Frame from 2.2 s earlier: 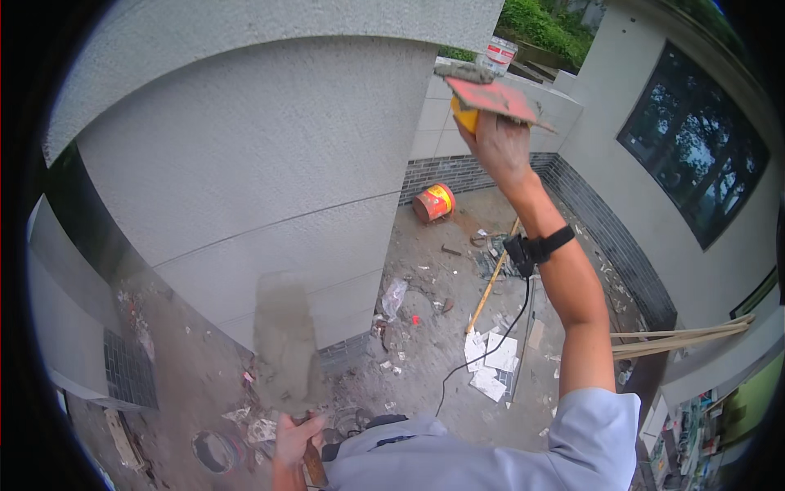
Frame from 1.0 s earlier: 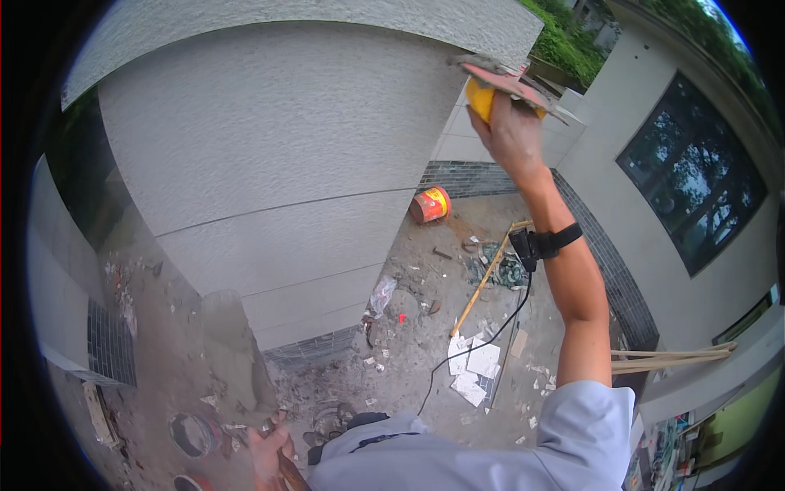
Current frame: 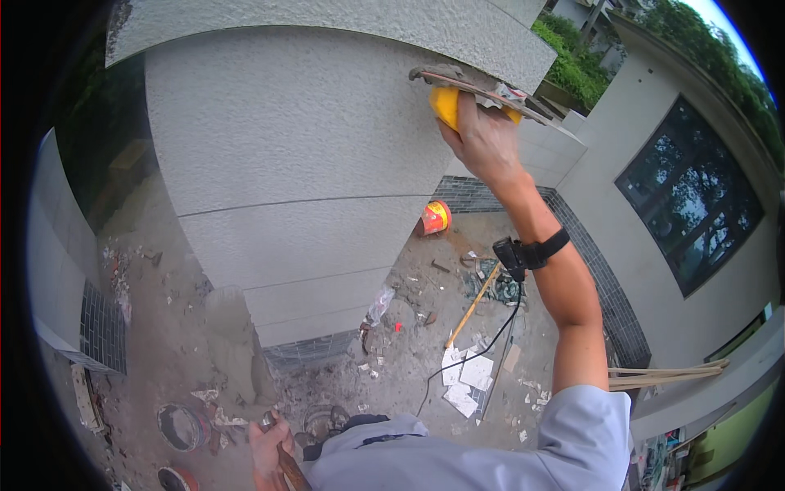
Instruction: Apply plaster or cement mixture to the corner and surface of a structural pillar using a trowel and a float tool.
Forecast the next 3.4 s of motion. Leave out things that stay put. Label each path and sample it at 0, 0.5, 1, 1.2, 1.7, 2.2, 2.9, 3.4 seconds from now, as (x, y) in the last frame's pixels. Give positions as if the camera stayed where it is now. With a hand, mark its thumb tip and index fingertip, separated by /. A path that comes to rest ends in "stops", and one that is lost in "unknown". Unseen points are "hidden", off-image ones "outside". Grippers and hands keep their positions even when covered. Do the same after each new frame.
float with yellow handle: (475, 95) (449, 81) (428, 73) (420, 60) (407, 45) (371, 34) (319, 27) (211, 341)
wooden-handled trowel with mortar: (239, 357) (236, 363) (230, 363) (229, 365) (225, 369) (227, 369) (216, 371) (215, 363)
left hand: (283, 424)/(275, 418) (280, 428)/(270, 421) (273, 430)/(265, 422) (271, 429)/(262, 423) (267, 432)/(259, 428) (266, 432)/(259, 428) (258, 432)/(251, 430) (252, 433)/(248, 429)
right hand: (444, 116)/(461, 87) (417, 109)/(436, 85) (394, 105)/(413, 79) (388, 87)/(411, 64) (372, 82)/(396, 52) (343, 73)/(368, 45) (295, 80)/(321, 41) (215, 296)/(206, 322)

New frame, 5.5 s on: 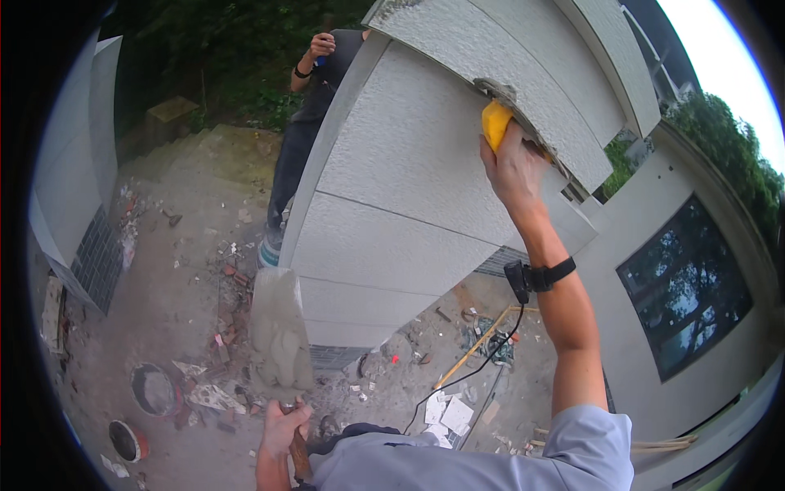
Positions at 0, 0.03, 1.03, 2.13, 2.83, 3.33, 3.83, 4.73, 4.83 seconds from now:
float with yellow handle: (508, 120) (506, 119) (499, 78) (447, 39) (362, 263) (355, 333) (541, 211) (422, 116) (387, 100)
wooden-handled trowel with mortar: (280, 340) (279, 340) (274, 350) (260, 348) (284, 344) (276, 334) (240, 319) (202, 368) (191, 382)
left hand: (307, 409)/(299, 405) (307, 409)/(300, 405) (303, 415)/(294, 413) (293, 416)/(284, 413) (308, 415)/(300, 411) (306, 412)/(299, 408) (278, 396)/(268, 397) (265, 442)/(256, 443) (261, 452)/(251, 452)
right hand: (482, 136)/(506, 120) (480, 138)/(503, 121) (466, 100)/(491, 79) (425, 61)/(450, 46) (393, 242)/(363, 245) (358, 311)/(348, 314) (559, 215)/(554, 208) (461, 131)/(441, 118) (431, 116)/(408, 100)

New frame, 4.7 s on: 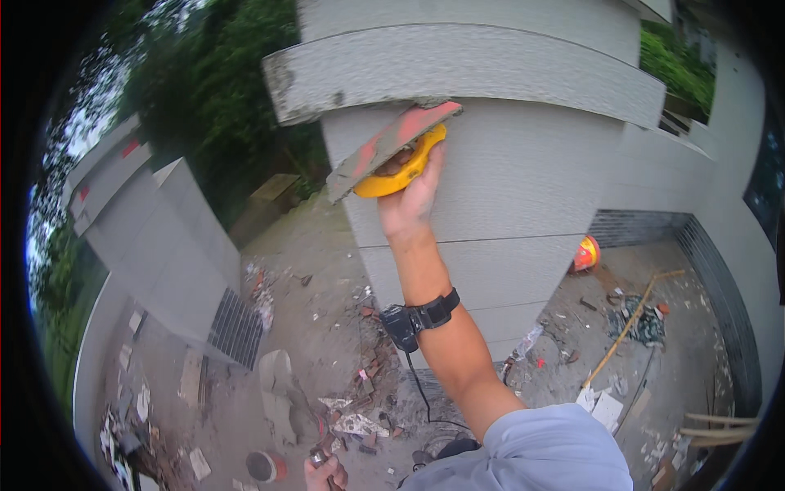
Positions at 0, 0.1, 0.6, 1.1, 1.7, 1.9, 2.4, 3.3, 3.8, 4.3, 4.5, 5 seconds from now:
float with yellow handle: (392, 152) (352, 158) (272, 200) (393, 348) (399, 255) (349, 151) (535, 133) (622, 147) (631, 176) (574, 59) (608, 166) (456, 166)
wooden-handled trowel with mortar: (288, 403) (280, 412) (268, 427) (350, 371) (336, 365) (322, 376) (340, 363) (352, 361) (358, 350) (356, 338) (347, 343) (334, 360)
left hand: (335, 457)/(329, 458) (331, 464)/(325, 464) (325, 476)/(319, 474) (385, 432)/(379, 430) (374, 431)/(371, 427) (365, 434)/(362, 431) (374, 420)/(371, 416) (383, 420)/(377, 420) (387, 418)/(380, 420) (375, 411)/(368, 412) (377, 410)/(370, 412) (372, 420)/(366, 421)
right hand: (443, 143)/(415, 142) (401, 147)/(374, 145) (311, 168)/(293, 170) (395, 331)/(382, 321) (410, 277)/(405, 233) (339, 191)/(318, 150) (519, 149)/(520, 108) (621, 149)/(634, 126) (634, 171)/(643, 167) (565, 69)/(583, 50) (622, 159)/(624, 148) (487, 151)/(482, 142)

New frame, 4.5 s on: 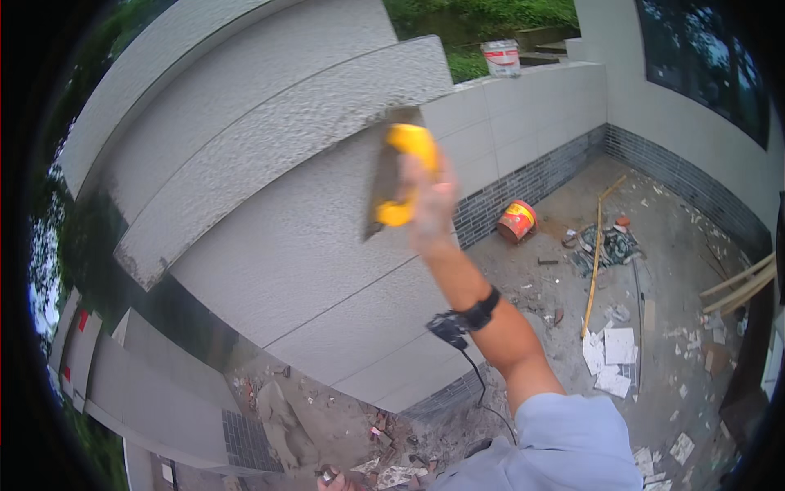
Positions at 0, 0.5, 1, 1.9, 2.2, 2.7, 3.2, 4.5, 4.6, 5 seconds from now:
float with yellow handle: (399, 172) (263, 263) (195, 305) (360, 390) (421, 388) (483, 342) (439, 359) (466, 60) (465, 62) (471, 80)
wooden-handled trowel with mortar: (288, 427) (287, 444) (281, 472) (337, 400) (368, 377) (370, 371) (380, 366) (350, 379) stops
left hand: (340, 472)/(337, 475) (341, 481)/(339, 483) outside (376, 451)/(373, 457) (401, 436)/(395, 442) (408, 430)/(405, 433) (418, 429)/(413, 432) (396, 437)/(390, 443) stops
right hand: (409, 155)/(413, 138) (276, 238)/(278, 226) (194, 294)/(202, 274) (353, 380)/(346, 366) (415, 383)/(409, 368) (487, 348)/(478, 324) (442, 369)/(433, 347) (474, 64)/(468, 47) (474, 68)/(469, 50) (485, 87)/(477, 69)

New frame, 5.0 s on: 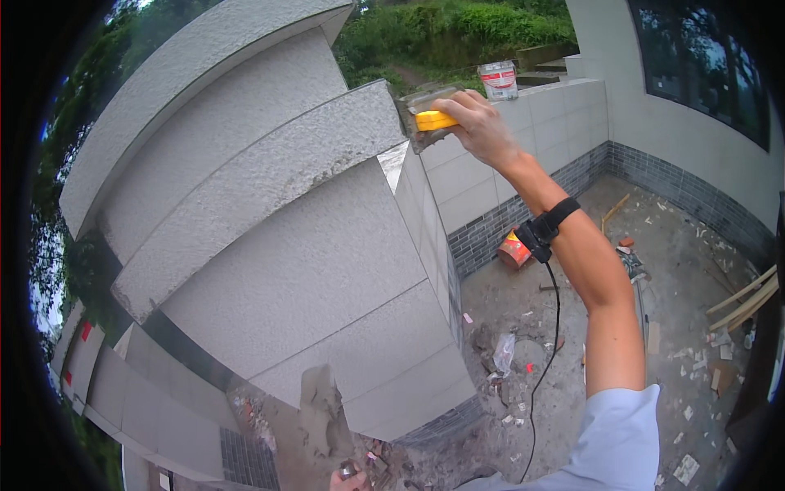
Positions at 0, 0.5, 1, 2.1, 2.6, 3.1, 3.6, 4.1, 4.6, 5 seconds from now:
float with yellow handle: (435, 119) (472, 182) (412, 49) (377, 44) (359, 50) (397, 65) (462, 101) (376, 57) (366, 64) (379, 46)
wooden-handled trowel with mortar: (325, 415) (332, 410) (343, 401) (314, 413) (305, 419) (308, 420) (317, 415) (317, 411) (309, 413) (307, 416)
left hand: (364, 473)/(358, 478) (370, 466)/(365, 469) (378, 457)/(372, 459) (357, 472)/(352, 477) (354, 475)/(350, 476) (355, 478)/(350, 480) (361, 475)/(353, 478) (361, 469)/(355, 477) (356, 470)/(352, 479) (355, 473)/(351, 482)
right hand: (452, 125)/(440, 107) (466, 160)/(473, 134) (401, 28)/(402, 34) (388, 33)/(390, 23) (375, 40)/(376, 31) (405, 58)/(415, 50) (464, 99)/(466, 99) (387, 50)/(389, 42) (380, 57)/(381, 51) (390, 43)/(396, 34)

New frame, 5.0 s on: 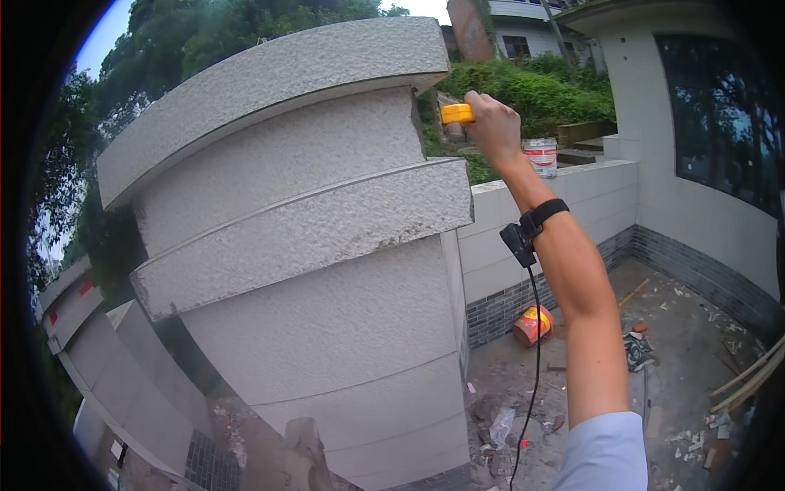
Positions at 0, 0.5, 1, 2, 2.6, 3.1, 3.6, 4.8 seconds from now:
float with yellow handle: (455, 117) (446, 127) (445, 131) (542, 184) (480, 134) (479, 126) (448, 134) outside
wooden-handled trowel with mortar: (307, 455) (303, 456) (304, 458) (296, 460) (289, 470) (284, 472) (274, 478) (302, 466)
right hand: (466, 116)/(473, 108) (461, 120)/(465, 116) (459, 127)/(463, 121) (536, 159)/(535, 149) (475, 93)/(472, 105) (473, 96)/(465, 106) (449, 108)/(445, 116) (366, 480)/(376, 463)

